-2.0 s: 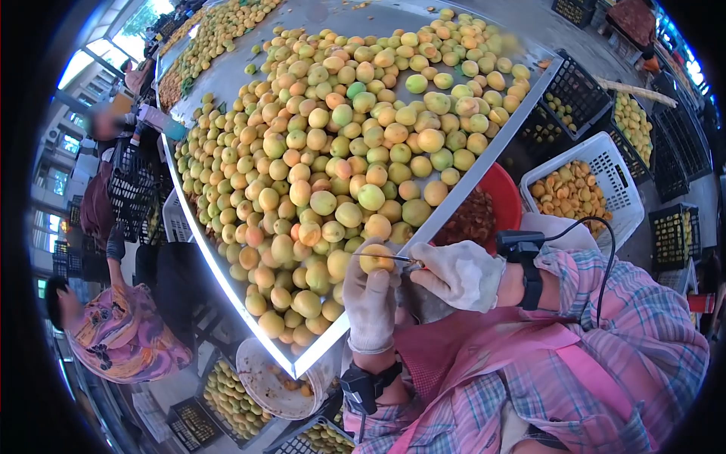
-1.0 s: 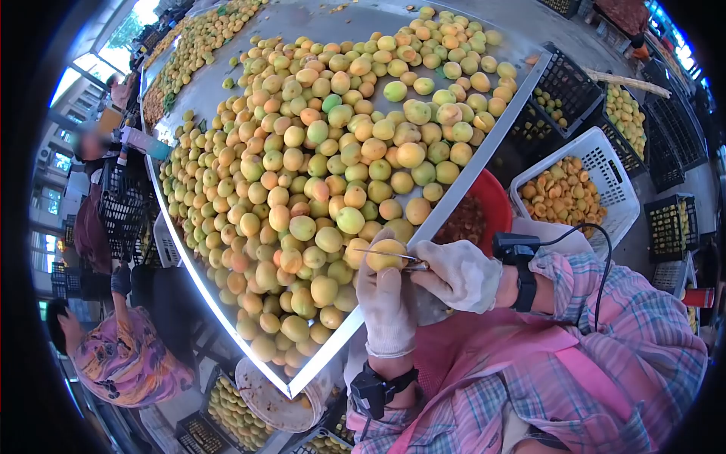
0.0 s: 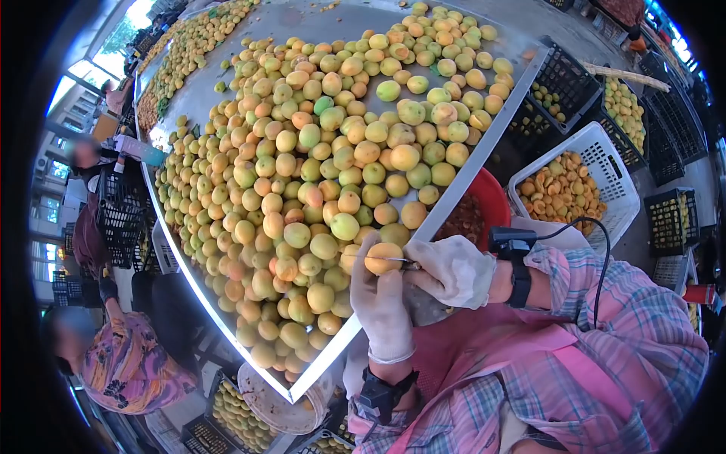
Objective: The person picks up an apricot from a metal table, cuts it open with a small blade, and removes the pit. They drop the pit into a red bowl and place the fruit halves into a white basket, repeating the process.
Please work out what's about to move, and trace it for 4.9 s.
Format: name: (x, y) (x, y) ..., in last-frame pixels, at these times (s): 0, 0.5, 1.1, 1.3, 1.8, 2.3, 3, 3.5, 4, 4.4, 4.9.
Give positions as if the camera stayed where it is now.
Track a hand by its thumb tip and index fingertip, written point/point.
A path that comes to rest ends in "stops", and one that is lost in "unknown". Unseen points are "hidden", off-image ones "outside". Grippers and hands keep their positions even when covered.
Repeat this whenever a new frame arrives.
red-handled curved pitting knife: (413, 263) (405, 268) (405, 269) (406, 270) (406, 279) (410, 279) (435, 229) (613, 219) (476, 173) (437, 159) (472, 152)
yellow-orange apricot: (383, 258) (372, 265) (375, 266) (376, 267) (375, 269) (379, 272) (371, 257) (383, 271) (365, 271) (372, 260) (400, 252)
left hand: (399, 266)/(376, 238) (382, 270)/(359, 246) (383, 273)/(364, 252) (393, 271)/(366, 252) (393, 270)/(372, 253) (386, 275)/(374, 258) (376, 263)/(362, 236) (399, 272)/(380, 244) (380, 265)/(373, 250) (389, 254)/(376, 240) (428, 240)/(410, 234)
right hand: (407, 278)/(413, 259) (399, 283)/(407, 266) (400, 281)/(405, 266) (401, 281)/(404, 267) (403, 292)/(381, 243) (406, 298)/(383, 248) (430, 238)/(414, 223) (613, 178)/(603, 182) (425, 167)/(387, 164) (406, 151)/(385, 155) (429, 149)/(412, 147)

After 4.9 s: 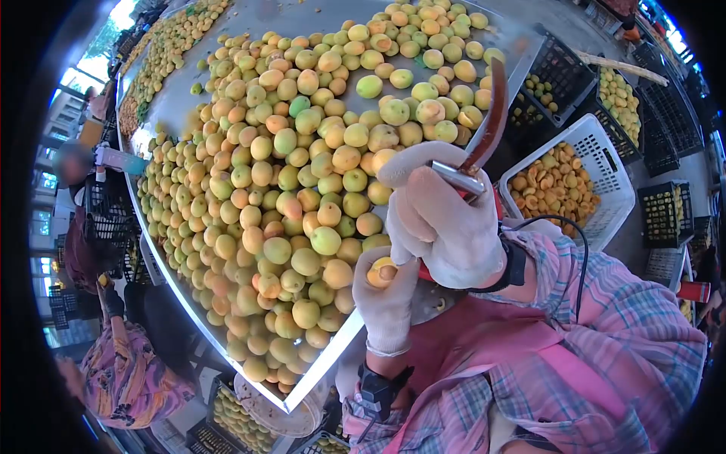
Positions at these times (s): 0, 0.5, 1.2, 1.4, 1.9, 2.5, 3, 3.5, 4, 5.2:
red-handled curved pitting knife: (461, 182) (462, 222) (423, 184) (401, 193) (402, 219) (410, 182) (480, 142) (497, 157) (409, 235) (376, 276)
yellow-orange apricot: (382, 272) (391, 252) (391, 255) (395, 257) (397, 267) (403, 265) (437, 245) (451, 247) (385, 263) hidden
left hand: (412, 260)/(393, 252) (419, 246)/(400, 234) (415, 243)/(402, 235) (421, 245)/(409, 237) (431, 264)/(423, 253) (446, 275)/(441, 257) (454, 253)/(445, 229) (471, 246)/(453, 244) (410, 278)/(377, 232) (314, 332)/(305, 314)
right hand: (408, 179)/(386, 178) (399, 234)/(388, 237) (378, 225)/(375, 213) (361, 221)/(371, 227) (382, 251)/(382, 261) (387, 195)/(410, 240) (467, 134)/(474, 190) (468, 159)/(481, 206) (405, 259)/(384, 254) (367, 299)/(363, 266)

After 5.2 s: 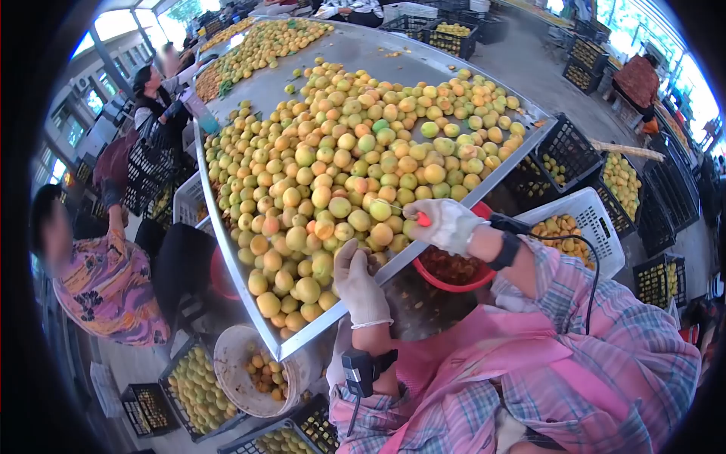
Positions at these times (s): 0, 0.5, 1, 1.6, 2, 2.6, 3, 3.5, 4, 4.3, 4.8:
red-handled curved pitting knife: (422, 219) (380, 229) (414, 214) (429, 200) (435, 192) (429, 196) (426, 204) (424, 200) (429, 198) stops
yellow-orange apricot: hidden hidden (392, 223) (415, 205) (417, 199) (412, 208) (411, 214) (410, 207) (407, 214) (403, 212) (397, 208)
left hand: (362, 251)/(358, 240) (351, 255)/(348, 244) (390, 227)/(396, 213) (422, 210)/(409, 199) (423, 205)/(410, 195) (423, 214)/(406, 203) (422, 217)/(408, 205) (422, 210)/(408, 196) (421, 218)/(400, 203) (417, 217)/(394, 203) (407, 212)/(389, 200)
right hand: (413, 230)/(413, 215) (374, 237)/(377, 223) (404, 228)/(396, 204) (426, 212)/(418, 192) (433, 199)/(426, 182) (426, 201)/(420, 187) (424, 212)/(415, 194) (429, 190)/(434, 218) (432, 187)/(452, 214) (433, 193)/(444, 222) (427, 213)/(416, 199)

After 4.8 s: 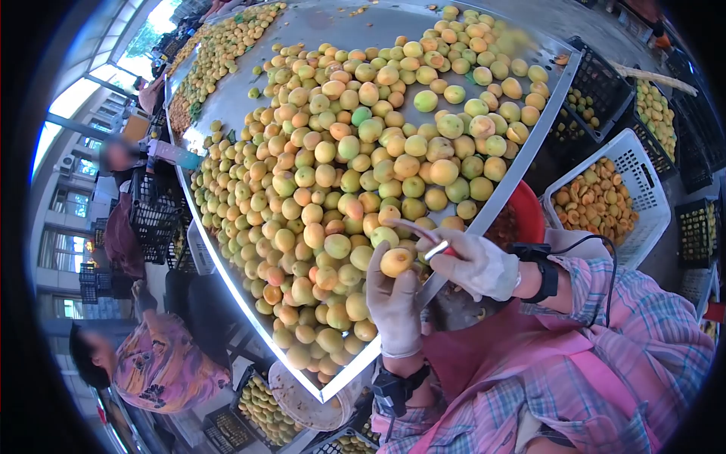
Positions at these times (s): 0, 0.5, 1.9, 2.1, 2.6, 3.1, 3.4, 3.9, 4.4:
red-handled curved pitting knife: (440, 247) (441, 237) (466, 246) (461, 262) (446, 277) (433, 299) (439, 304) (407, 312) (425, 297)
yellow-orange apricot: (397, 262) (424, 265) (451, 274) (446, 289) (435, 311) (402, 323) (382, 317) (376, 310) (391, 294)
left hand: (409, 273)/(386, 246) (444, 277)/(419, 245) (474, 288)/(449, 250) (462, 303)/(443, 264) (460, 320)/(433, 288) (418, 335)/(392, 304) (389, 328)/(375, 296) (384, 324)/(378, 288) (385, 313)/(392, 268)
right hand: (436, 268)/(420, 244) (435, 261)/(430, 254) (461, 274)/(452, 265) (460, 291)/(449, 280) (453, 308)/(453, 311) (440, 338)/(448, 334) (433, 330)/(430, 323) (404, 327)/(386, 284) (422, 314)/(407, 266)

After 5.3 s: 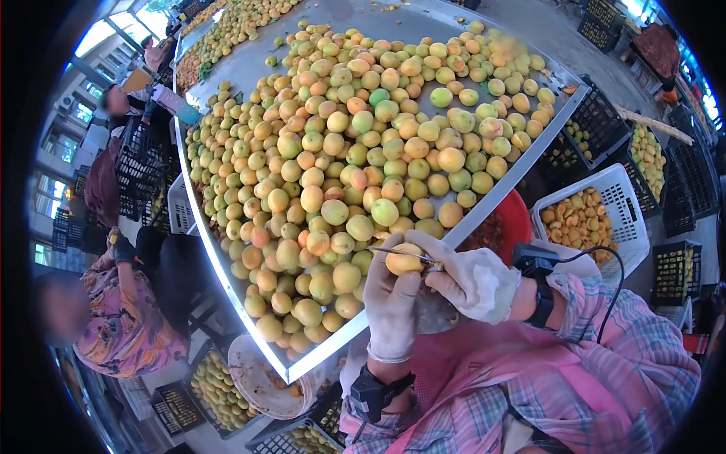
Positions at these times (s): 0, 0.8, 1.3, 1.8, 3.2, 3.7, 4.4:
red-handled curved pitting knife: (433, 264) (436, 265) (427, 262) (426, 259) (425, 260) (430, 248) (439, 242)
yellow-orange apricot: (405, 260) (404, 259) (399, 258) (397, 252) (398, 252) (405, 241) (420, 233)
left hand: (413, 276)/(406, 240) (413, 267)/(398, 241) (405, 260)/(396, 237) (407, 259)/(400, 237) (410, 255)/(394, 237) (416, 241)/(407, 225) (428, 237)/(420, 222)
right hand: (425, 284)/(416, 232) (428, 281)/(413, 233) (426, 280)/(410, 236) (428, 275)/(409, 232) (418, 271)/(408, 233) (424, 257)/(411, 228) (434, 250)/(428, 224)

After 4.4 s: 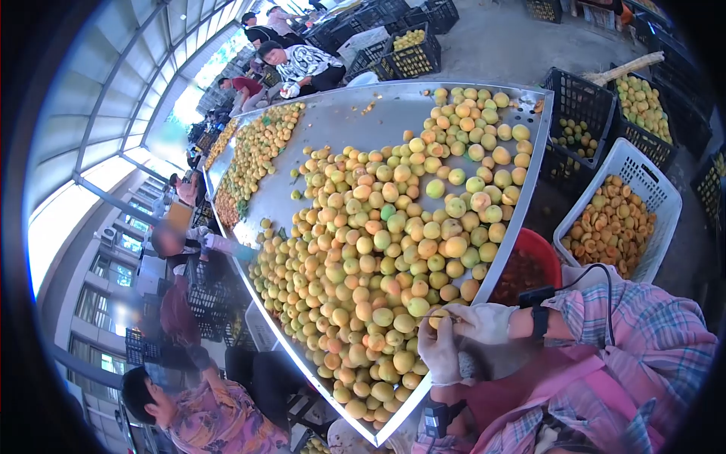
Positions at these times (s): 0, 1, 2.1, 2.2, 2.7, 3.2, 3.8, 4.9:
red-handled curved pitting knife: (456, 320) (453, 321) (449, 332) (461, 323) (463, 298) (464, 264) (436, 310) (412, 304)
yellow-orange apricot: (440, 319) (440, 326) (423, 334) (421, 336) (429, 336) (435, 325) (429, 328) hidden
apricot half: hidden hidden (438, 331) (446, 319) (603, 227) hidden hidden hidden
left hand: (446, 320)/(439, 310) (446, 326)/(436, 315) (426, 337)/(417, 323) (423, 338)/(415, 323) (435, 343)/(423, 324) (449, 324)/(436, 311) (445, 320)/(431, 312) (465, 323)/(457, 317)
right hand: (451, 329)/(446, 309) (458, 329)/(427, 311) (448, 347)/(432, 326) (456, 337)/(440, 311) (607, 239)/(596, 212) (449, 274)/(433, 248) (415, 314)/(402, 305) (404, 326)/(400, 332)

